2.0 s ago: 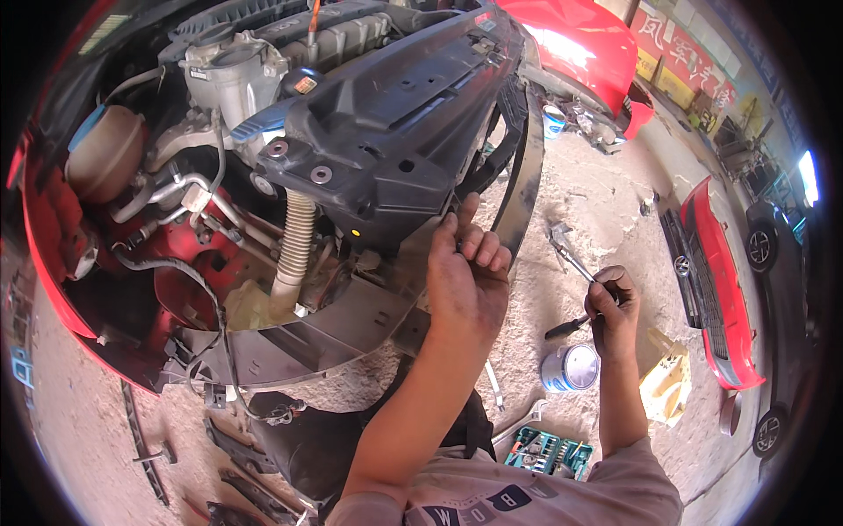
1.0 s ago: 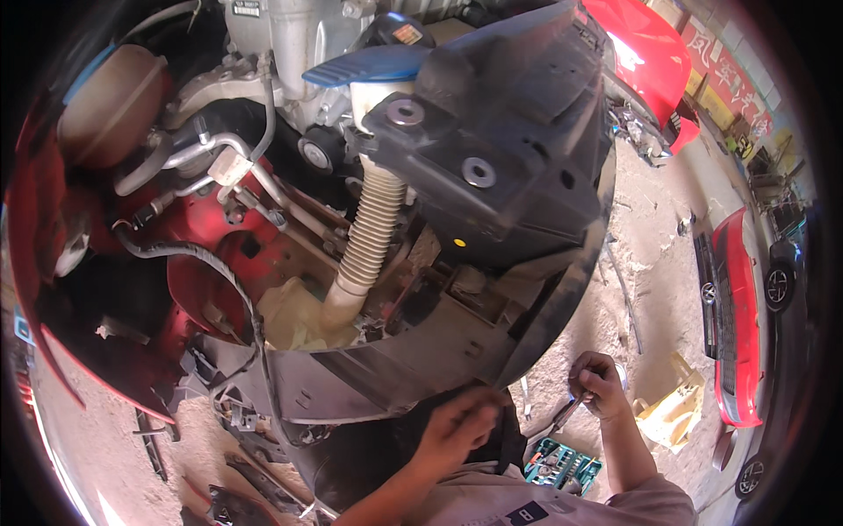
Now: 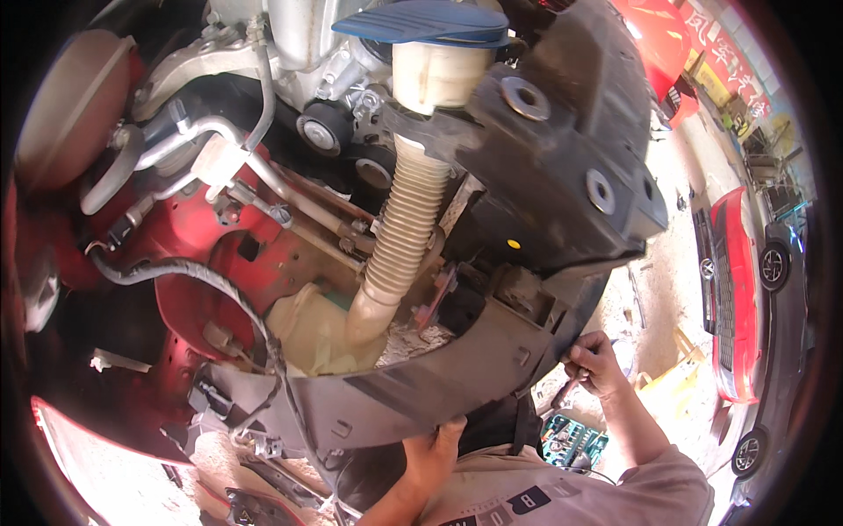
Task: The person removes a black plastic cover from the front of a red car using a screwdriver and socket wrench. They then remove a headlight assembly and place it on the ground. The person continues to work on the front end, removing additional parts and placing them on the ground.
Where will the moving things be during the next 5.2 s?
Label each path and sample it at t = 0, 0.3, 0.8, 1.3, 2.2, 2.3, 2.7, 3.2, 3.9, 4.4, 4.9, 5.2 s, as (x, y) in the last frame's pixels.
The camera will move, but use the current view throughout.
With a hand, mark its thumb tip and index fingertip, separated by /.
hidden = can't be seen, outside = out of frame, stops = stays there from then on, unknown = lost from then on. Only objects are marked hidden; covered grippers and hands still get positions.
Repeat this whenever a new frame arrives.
ratchet socket wrench with extension: (569, 387) (524, 403) (437, 408) (433, 412) (427, 417) (428, 417) (421, 431) (387, 473) (383, 408) (412, 394) (460, 397) (483, 405)
left hand: (460, 413)/(459, 402) (517, 442)/(496, 410) (447, 416)/(429, 404) (435, 387)/(421, 372) (439, 424)/(424, 410) (441, 425)/(426, 411) (431, 441)/(427, 434) (394, 474)/(402, 472) (387, 411)/(388, 408) (416, 395)/(414, 395) (435, 410)/(436, 399) (356, 415)/(360, 420)
right hand: (573, 354)/(567, 361) (547, 417)/(524, 391) (459, 396)/(444, 377) (447, 384)/(434, 358) (437, 407)/(422, 398) (438, 407)/(423, 399) (432, 433)/(417, 418) (410, 348)/(419, 319) (521, 416)/(518, 407) (492, 392)/(489, 376) (464, 407)/(457, 402) (481, 416)/(485, 412)

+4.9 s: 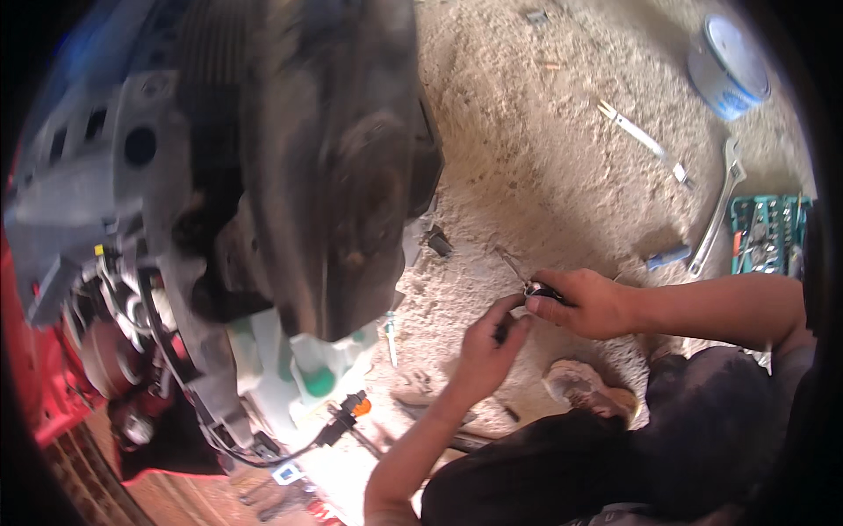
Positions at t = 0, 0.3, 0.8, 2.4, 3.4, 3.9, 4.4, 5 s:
ratchet socket wrench with extension: (529, 289) (563, 287) (597, 303) hidden hidden hidden hidden hidden
left hand: (520, 320)/(519, 302) (472, 357)/(481, 359) (448, 391)/(445, 389) unknown
right hand: (531, 308)/(540, 294) (560, 313)/(582, 294) (604, 325)/(608, 297) unknown

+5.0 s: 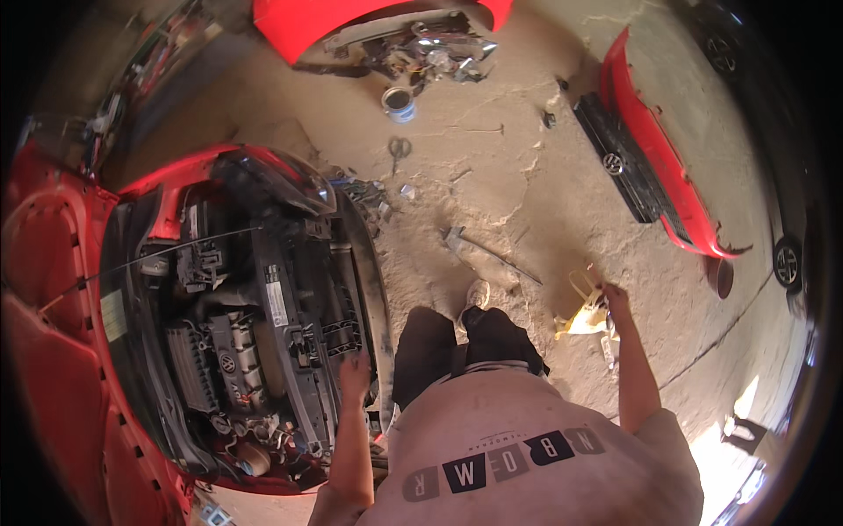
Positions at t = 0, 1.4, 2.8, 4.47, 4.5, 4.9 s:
ratchet socket wrench with extension: (601, 283) (482, 69) (240, 170) (257, 180) (256, 182) (251, 166)
left hand: (363, 351)/(367, 362) (411, 288)/(421, 292) (290, 172)/(272, 194) (284, 171)/(269, 189) stops
right hand: (604, 288)/(596, 290) (477, 71)/(480, 72) (241, 173)/(241, 172) (255, 175)/(259, 176) (253, 173)/(257, 174) (253, 182)/(253, 190)

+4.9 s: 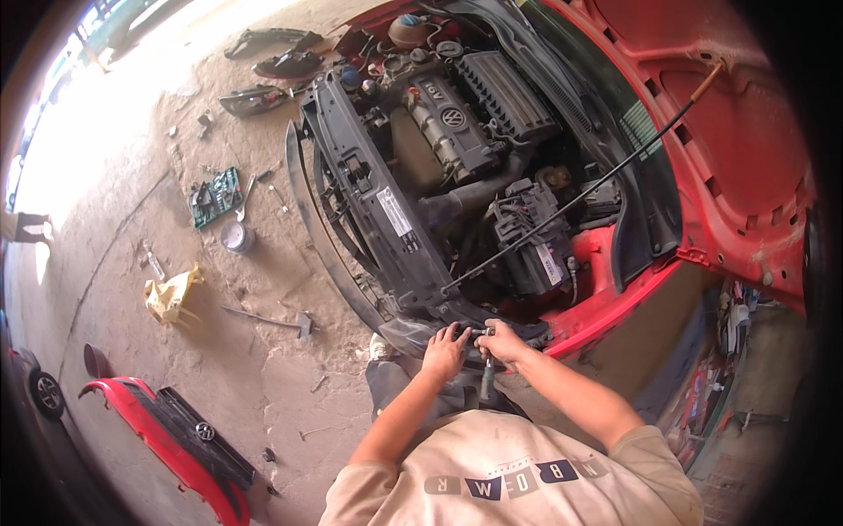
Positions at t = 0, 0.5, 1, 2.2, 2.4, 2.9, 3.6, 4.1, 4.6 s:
ratchet socket wrench with extension: (487, 355) (489, 351) (494, 349) (521, 307) (500, 331) (505, 351) (521, 297) stops
left hand: (460, 353)/(468, 326) (474, 345)/(476, 324) (486, 344)/(490, 333) stops
right hand: (476, 337)/(478, 327) (487, 332)/(489, 333) (485, 346)/(490, 344) (499, 334)/(500, 329) (499, 342)/(505, 332) (499, 347)/(503, 340) (501, 335)/(498, 325) stops

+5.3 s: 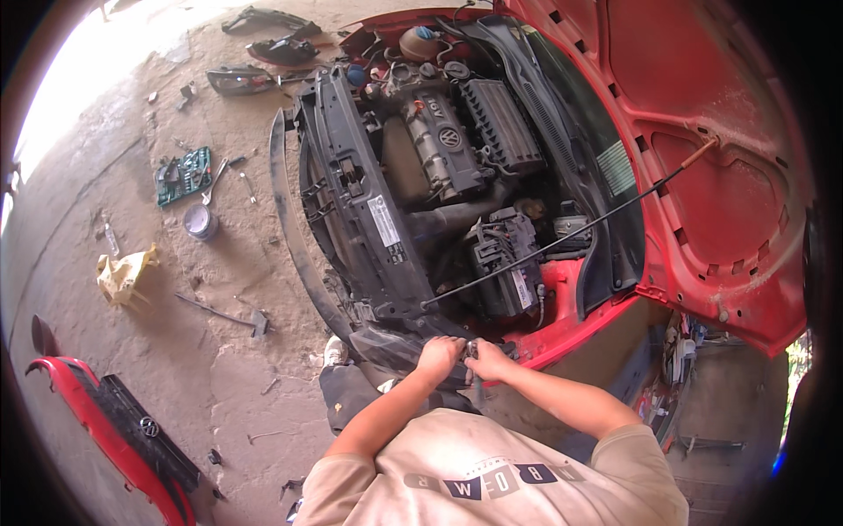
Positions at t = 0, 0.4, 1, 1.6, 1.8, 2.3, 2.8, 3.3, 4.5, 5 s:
ratchet socket wrench with extension: (472, 358) (472, 365) (500, 322) (498, 329) (462, 363) (457, 355) (448, 333) (430, 322) (422, 323) (414, 316)
left hand: (461, 351)/(458, 350) (460, 353)/(456, 351) (457, 355)/(454, 350) (455, 357)/(454, 350) (453, 355)/(454, 347) (438, 346)/(437, 338) (438, 345)/(442, 331) (430, 337)/(423, 321) (427, 338)/(428, 322) (425, 330)/(413, 323)
right hand: (472, 365)/(474, 359) (468, 359)/(472, 353) (472, 355)/(474, 350) (471, 356)/(474, 353) (461, 367)/(461, 362) (452, 346)/(446, 350) (453, 328)/(432, 324) (435, 331)/(423, 321) (418, 323)/(415, 316) (415, 322)/(410, 315)

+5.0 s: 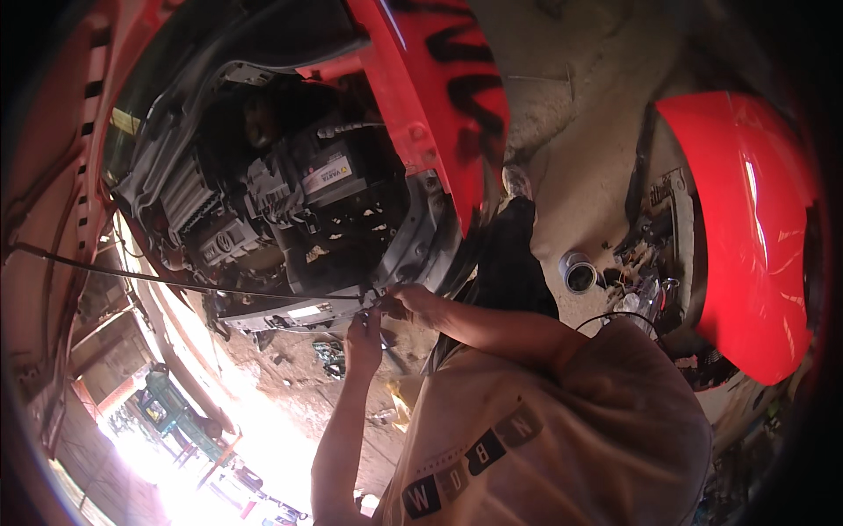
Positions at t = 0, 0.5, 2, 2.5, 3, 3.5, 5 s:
ratchet socket wrench with extension: (371, 306) (379, 322) (377, 319) (377, 328) (376, 331) (366, 332) (371, 319)
left hand: (378, 312)/(373, 318) (380, 309)/(379, 316) (387, 322)/(375, 313) (386, 325)/(378, 312) (386, 328)/(377, 316) (375, 330)/(367, 321) (381, 322)/(376, 311)
right hand: (388, 286)/(380, 293) (390, 283)/(382, 291) (395, 278)/(387, 289) (396, 278)/(391, 293) (406, 272)/(397, 281) (407, 275)/(398, 283) (397, 286)/(387, 295)

